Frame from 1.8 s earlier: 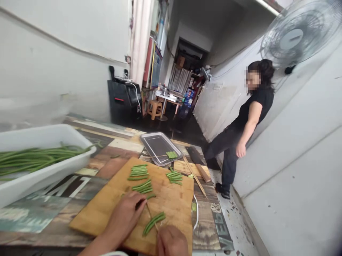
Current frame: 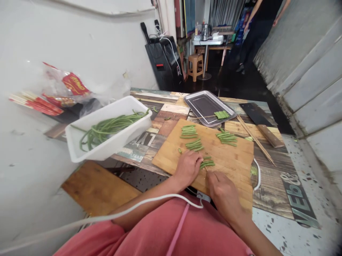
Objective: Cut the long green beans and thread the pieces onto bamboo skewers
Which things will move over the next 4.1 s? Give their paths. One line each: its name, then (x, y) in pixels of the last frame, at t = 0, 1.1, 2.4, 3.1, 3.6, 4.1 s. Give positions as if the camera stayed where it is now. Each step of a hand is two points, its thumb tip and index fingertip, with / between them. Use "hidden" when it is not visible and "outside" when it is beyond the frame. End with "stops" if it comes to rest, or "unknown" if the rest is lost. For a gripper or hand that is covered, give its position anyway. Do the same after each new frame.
bamboo skewer with green bean pieces: (206, 164) (208, 168) (217, 175) (212, 172) stops
left hand: (202, 158)/(203, 161) (202, 159)/(203, 162) (175, 141)/(176, 141) (196, 152)/(196, 151) (197, 153)/(198, 154) (197, 152)/(199, 155)
right hand: (214, 179)/(207, 180) (215, 180)/(211, 180) (224, 189)/(221, 185) (219, 186)/(216, 181) stops

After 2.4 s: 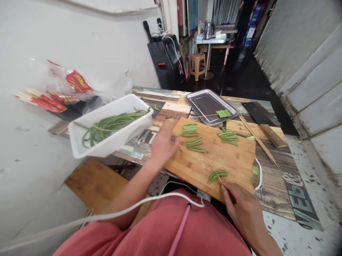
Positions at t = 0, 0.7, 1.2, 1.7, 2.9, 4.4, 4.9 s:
left hand: (176, 140)/(177, 139) (197, 151)/(197, 150) (197, 152)/(198, 153) stops

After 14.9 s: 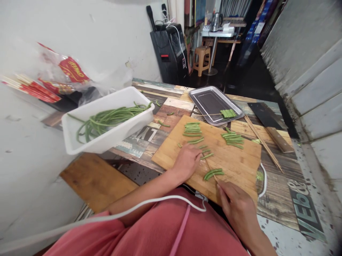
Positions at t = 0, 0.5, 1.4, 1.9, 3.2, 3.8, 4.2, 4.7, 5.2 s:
left hand: (202, 153)/(203, 159) (202, 153)/(203, 158) (202, 153)/(203, 158) (201, 153)/(203, 158) (201, 153)/(202, 158) (198, 148)/(200, 149) stops

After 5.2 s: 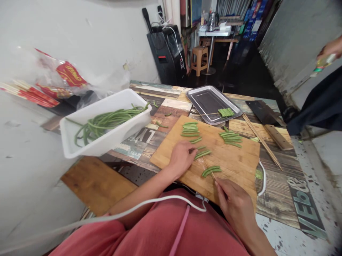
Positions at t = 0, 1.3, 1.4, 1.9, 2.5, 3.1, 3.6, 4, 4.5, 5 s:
cut green bean piece: (203, 154) (202, 154) (202, 154) (203, 154) (202, 152) (204, 151) (204, 150) (205, 153) (207, 154) (210, 148)
left hand: (196, 150)/(198, 151) (197, 151)/(200, 153) (197, 150)/(200, 151) (197, 150)/(199, 154) (197, 150)/(200, 154) (200, 152)/(201, 150) (205, 145)/(204, 149) (206, 150)/(206, 155) (207, 152)/(207, 157) (207, 148)/(205, 152)
right hand: (217, 186)/(214, 182) (217, 184)/(213, 182) (217, 184)/(213, 182) (217, 184)/(212, 183) (216, 181)/(211, 181) (215, 181)/(213, 181) (217, 187)/(214, 182) (218, 186)/(212, 182) (218, 186)/(213, 181) (215, 180)/(210, 175)

